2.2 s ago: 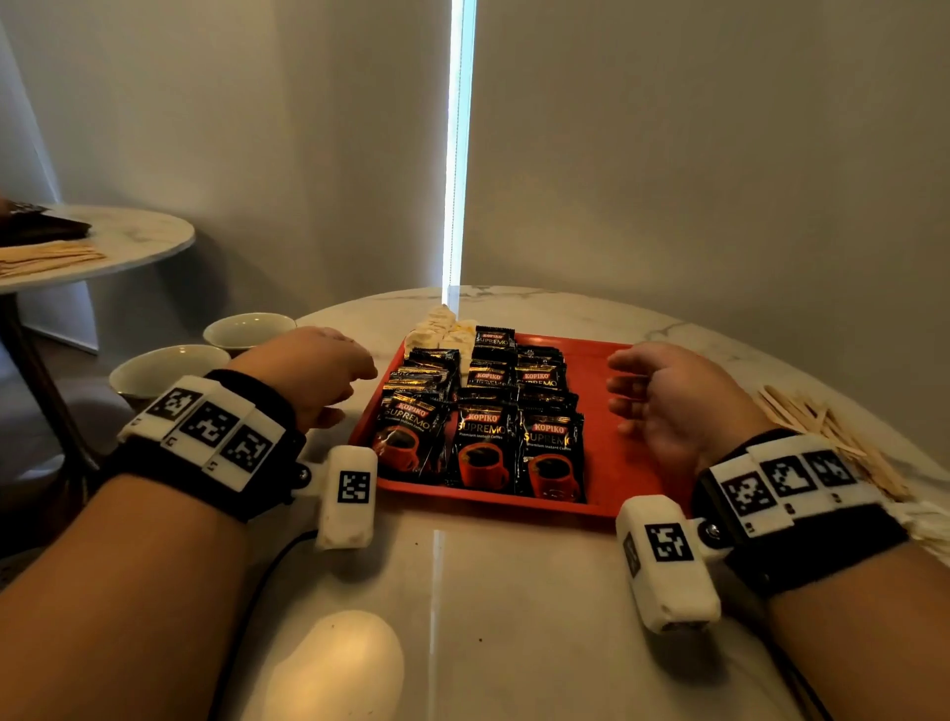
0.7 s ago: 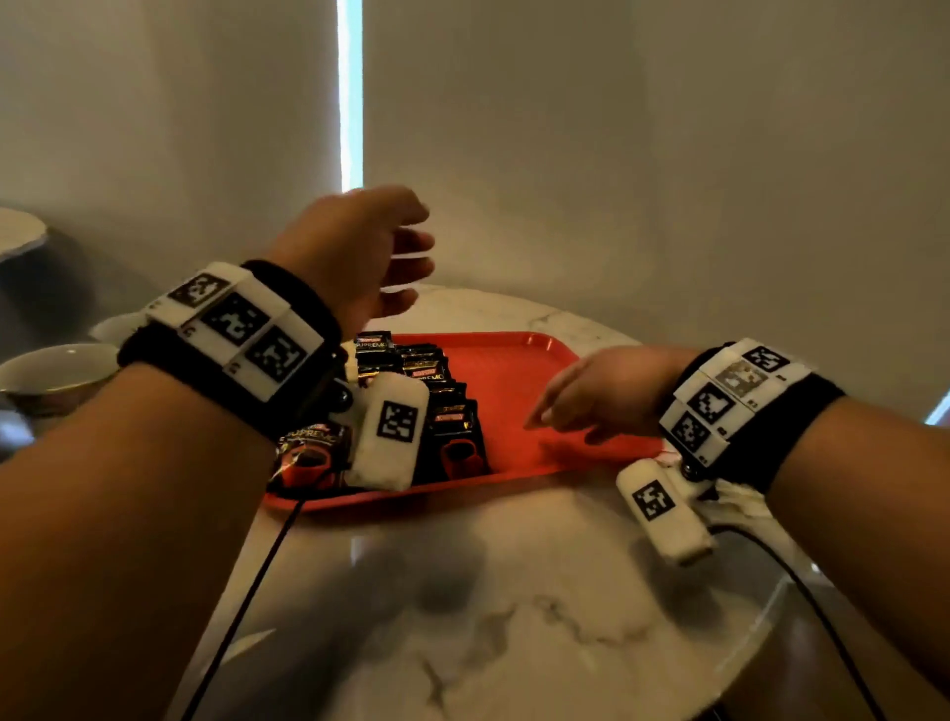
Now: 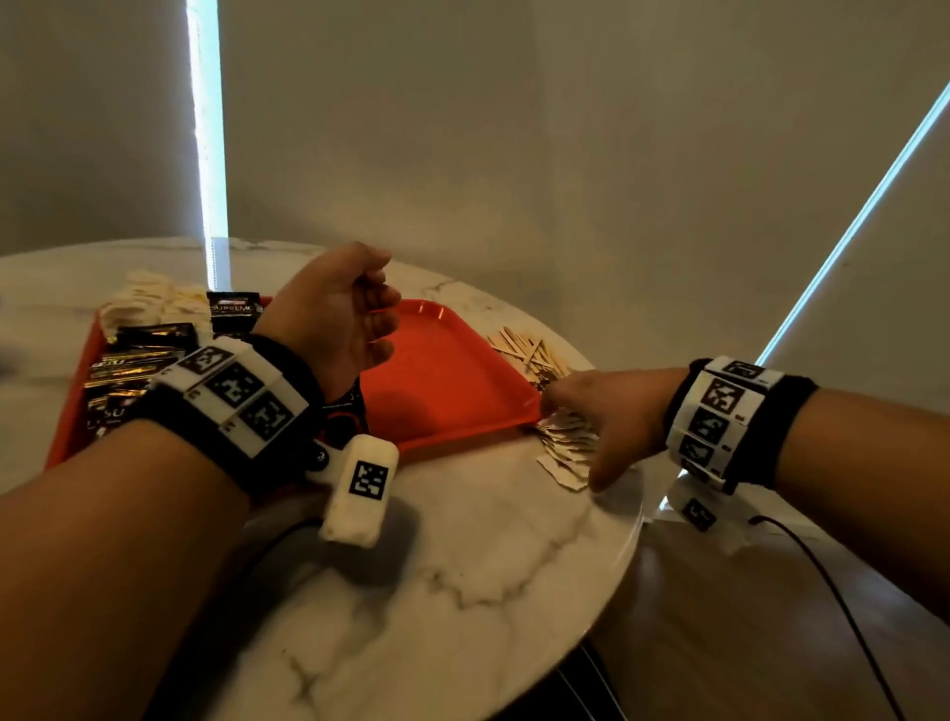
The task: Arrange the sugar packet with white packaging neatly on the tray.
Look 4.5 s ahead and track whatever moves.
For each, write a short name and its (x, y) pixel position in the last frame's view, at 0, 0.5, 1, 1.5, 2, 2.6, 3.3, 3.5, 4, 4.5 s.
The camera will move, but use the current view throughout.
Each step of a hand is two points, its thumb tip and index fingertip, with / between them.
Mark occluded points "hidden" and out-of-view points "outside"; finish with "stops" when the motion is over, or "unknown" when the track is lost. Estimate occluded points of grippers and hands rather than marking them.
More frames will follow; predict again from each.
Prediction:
bunch of white sugar packets: (567, 446) (562, 452) (546, 448) (540, 435) (522, 435) (509, 435) (506, 371) (472, 336) (449, 322) (445, 356)
left hand: (385, 258)/(380, 278) (396, 260)/(392, 293) (400, 269)/(396, 299) (458, 332)/(445, 354) (465, 340)/(452, 363) (468, 346)/(455, 370) (478, 337)/(472, 363) (491, 309)/(504, 338) (445, 317)/(433, 294) (441, 332)/(450, 320)
right hand: (588, 486)/(537, 414) (580, 481)/(544, 426) (559, 462)/(538, 420) (541, 445)/(528, 423) (547, 441)/(515, 393) (525, 443)/(500, 410) (513, 378)/(485, 361) (483, 330)/(443, 321) (462, 310)/(434, 297) (461, 350)/(438, 331)

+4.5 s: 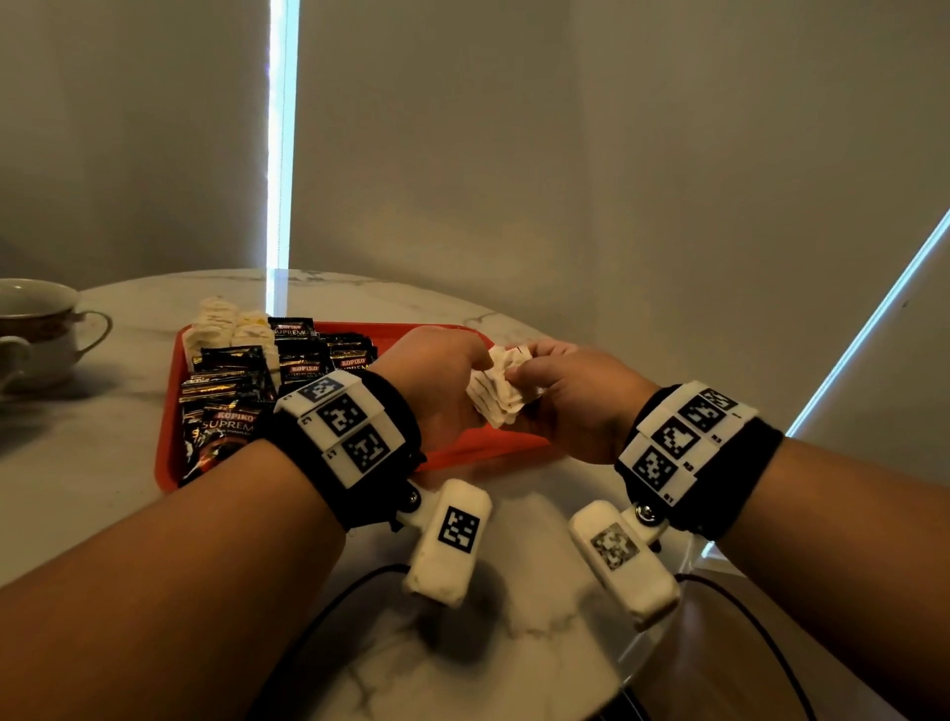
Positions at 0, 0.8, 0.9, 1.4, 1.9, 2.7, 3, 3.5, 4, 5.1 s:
red plastic tray: (364, 364) (364, 364) (364, 364) (364, 364) (364, 364) (364, 364) (364, 364) (396, 394) (415, 411) (370, 419)
bunch of white sugar packets: (500, 385) (471, 354) (482, 351) (486, 353) (494, 338) (491, 320) (488, 322) (459, 339) (378, 277) (333, 264)
left hand: (492, 362)/(500, 351) (481, 308)/(510, 335) (484, 297)/(527, 330) (499, 312)/(537, 339) (477, 303)/(528, 323) (471, 343)/(534, 341) (488, 298)/(535, 339) (470, 315)/(490, 299) (392, 253)/(386, 243) (346, 232)/(363, 219)
right hand: (509, 379)/(488, 361) (464, 350)/(488, 279) (443, 400)/(464, 276) (459, 411)/(452, 304) (460, 351)/(462, 310) (465, 349)/(457, 298) (480, 358)/(459, 279) (490, 314)/(480, 281) (474, 495)/(442, 482) (369, 247)/(364, 255)

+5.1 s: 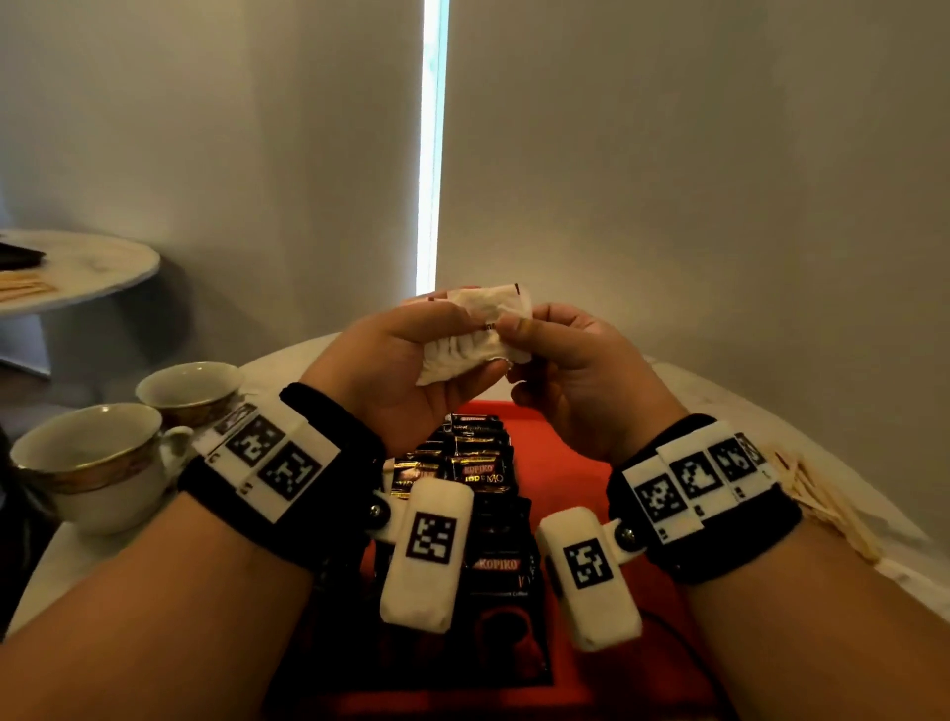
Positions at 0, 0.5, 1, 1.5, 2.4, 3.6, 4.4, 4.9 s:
bunch of white sugar packets: (463, 349) (453, 365) (444, 365) (444, 372) (421, 357) (440, 363) (466, 390) (464, 392)
white sugar packet: (491, 306) (481, 330) (535, 336) (490, 337) (528, 428) (524, 438) stops
white sugar packet: hidden hidden hidden hidden hidden hidden (506, 347) (532, 364)
left hand: (478, 311)/(499, 292) (465, 334)/(488, 302) (462, 340)/(456, 328) (461, 325)/(466, 330) (434, 319)/(441, 317) (446, 341)/(467, 317) (491, 352)/(530, 351) (473, 366)/(490, 332)
right hand: (505, 327)/(500, 331) (484, 344)/(496, 348) (537, 331)/(539, 311) (507, 342)/(503, 323) (557, 432)/(541, 418) (553, 418)/(543, 416) (527, 364)/(516, 362) (549, 357)/(541, 352)

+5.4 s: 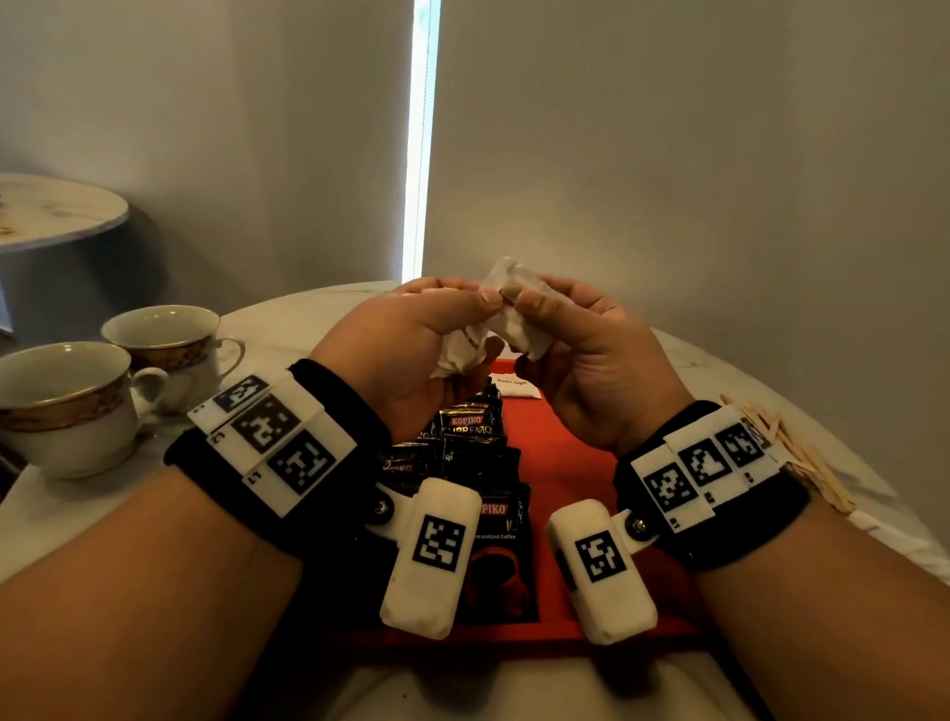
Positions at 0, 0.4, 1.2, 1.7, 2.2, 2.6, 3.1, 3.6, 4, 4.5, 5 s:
bunch of white sugar packets: (463, 345) (455, 337) (447, 328) (439, 325) (436, 321) (439, 322) (437, 320) (438, 319) (449, 321) (462, 336) (457, 335)
white sugar packet: (517, 303) (507, 298) (510, 279) (587, 353) (558, 386) (562, 387) (559, 389) stops
white sugar packet: hidden hidden hidden hidden hidden hidden hidden hidden hidden (506, 293) (535, 321)
left hand: (497, 300)/(494, 299) (493, 273)/(492, 289) (470, 266)/(471, 281) (462, 260)/(458, 274) (460, 257)/(457, 279) (464, 256)/(458, 282) (460, 273)/(465, 284) (450, 287)/(470, 276) (455, 300)/(478, 278) (485, 301)/(500, 282) (497, 284)/(496, 297)
right hand: (522, 302)/(513, 282) (540, 281)/(520, 288) (541, 290)/(541, 286) (605, 364)/(592, 353) (586, 389)/(571, 379) (581, 376)/(574, 378) (581, 367)/(578, 370) (579, 367)/(580, 371) (581, 335)/(580, 352) (517, 314)/(523, 317) (532, 299)/(527, 289)

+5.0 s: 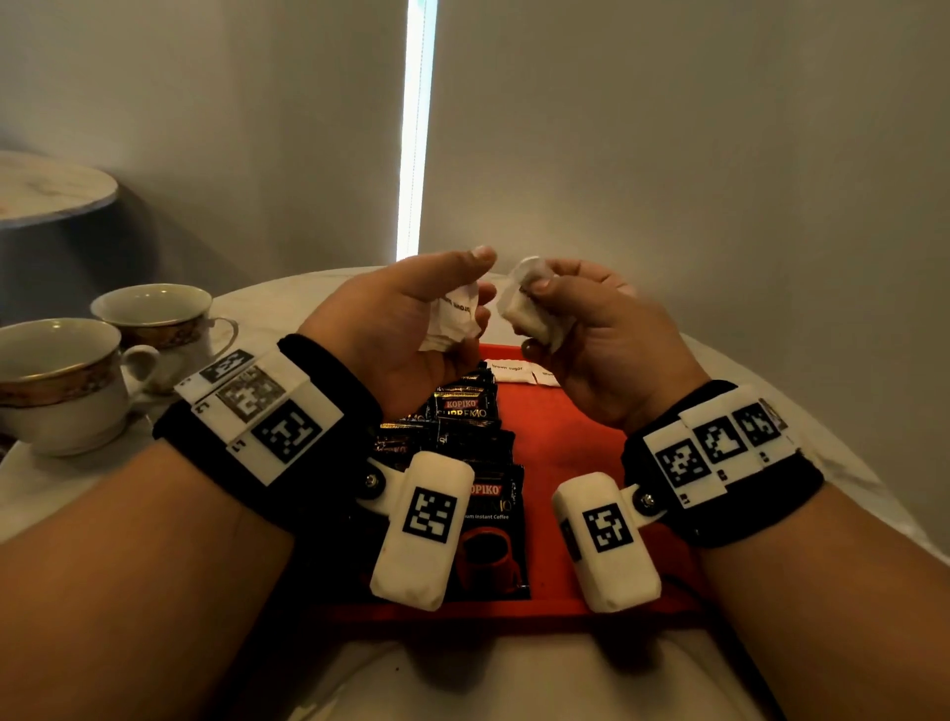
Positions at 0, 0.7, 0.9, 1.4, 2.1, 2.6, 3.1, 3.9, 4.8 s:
bunch of white sugar packets: (453, 317) (447, 319) (444, 317) (433, 303) (434, 303) (432, 300) (440, 301) (454, 315) (449, 324)
white sugar packet: (531, 302) (501, 296) (499, 295) (542, 345) (515, 366) stops
white sugar packet: hidden hidden hidden hidden hidden hidden hidden (499, 272) (532, 301)
left hand: (494, 266)/(493, 280) (476, 259)/(480, 270) (475, 259)/(473, 267) (458, 245)/(457, 256) (458, 243)/(453, 254) (452, 263)/(461, 255) (440, 278)/(470, 254) (479, 277)/(483, 269) (495, 273)/(490, 280)
right hand: (529, 282)/(523, 272) (532, 277)/(525, 280) (520, 292)/(517, 287) (563, 358)/(556, 340) (536, 369)/(527, 365) (542, 353)/(538, 356) (548, 348)/(543, 357) (508, 305)/(501, 305) (538, 279)/(527, 270)

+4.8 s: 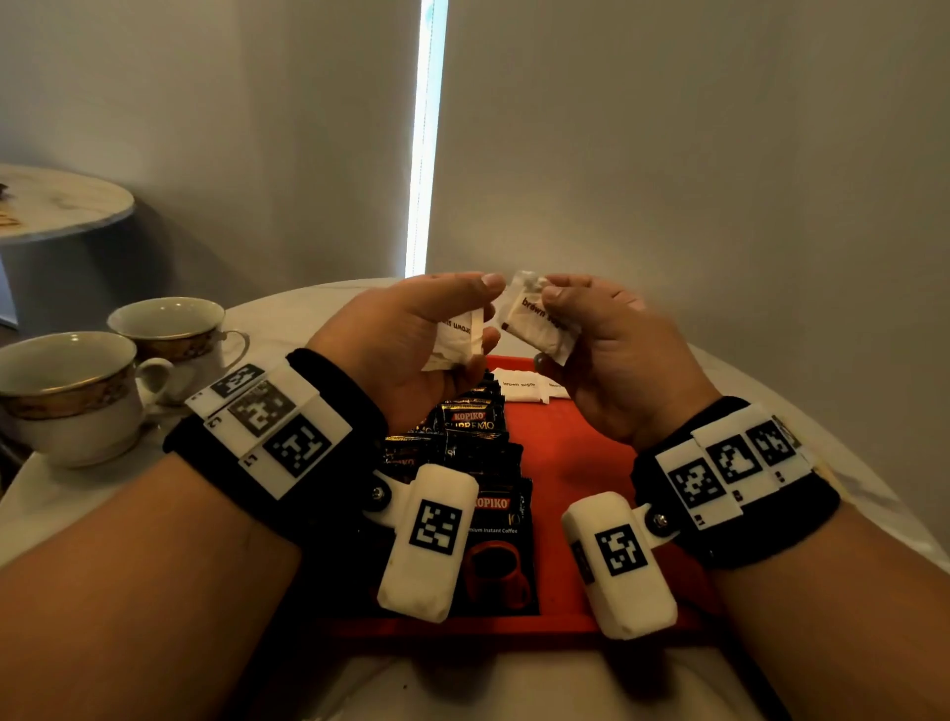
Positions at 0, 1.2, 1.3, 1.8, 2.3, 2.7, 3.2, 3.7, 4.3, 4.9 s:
bunch of white sugar packets: (457, 337) (453, 327) (452, 327) (449, 323) (447, 326) (448, 328) (446, 325) (474, 321) (463, 333) (445, 335)
white sugar packet: (539, 317) (589, 307) (594, 332) (574, 385) (574, 392) (578, 399) (568, 398) stops
white sugar packet: hidden hidden hidden hidden hidden hidden hidden (501, 297) (507, 292) (536, 319)
left hand: (503, 288)/(497, 294) (480, 272)/(479, 285) (479, 271)/(480, 287) (473, 276)/(475, 285) (472, 282)/(479, 285) (465, 291)/(478, 284) (446, 300)/(484, 284) (485, 303)/(494, 298) (492, 298)/(488, 294) (489, 288)/(485, 298)
right hand: (545, 294)/(534, 284) (604, 308)/(597, 301) (609, 336)/(599, 329) (602, 396)/(583, 383) (606, 396)/(583, 383) (603, 388)/(591, 385) (597, 374)/(598, 379) (591, 277)/(567, 305) (521, 323)/(520, 320) (544, 303)/(536, 297)

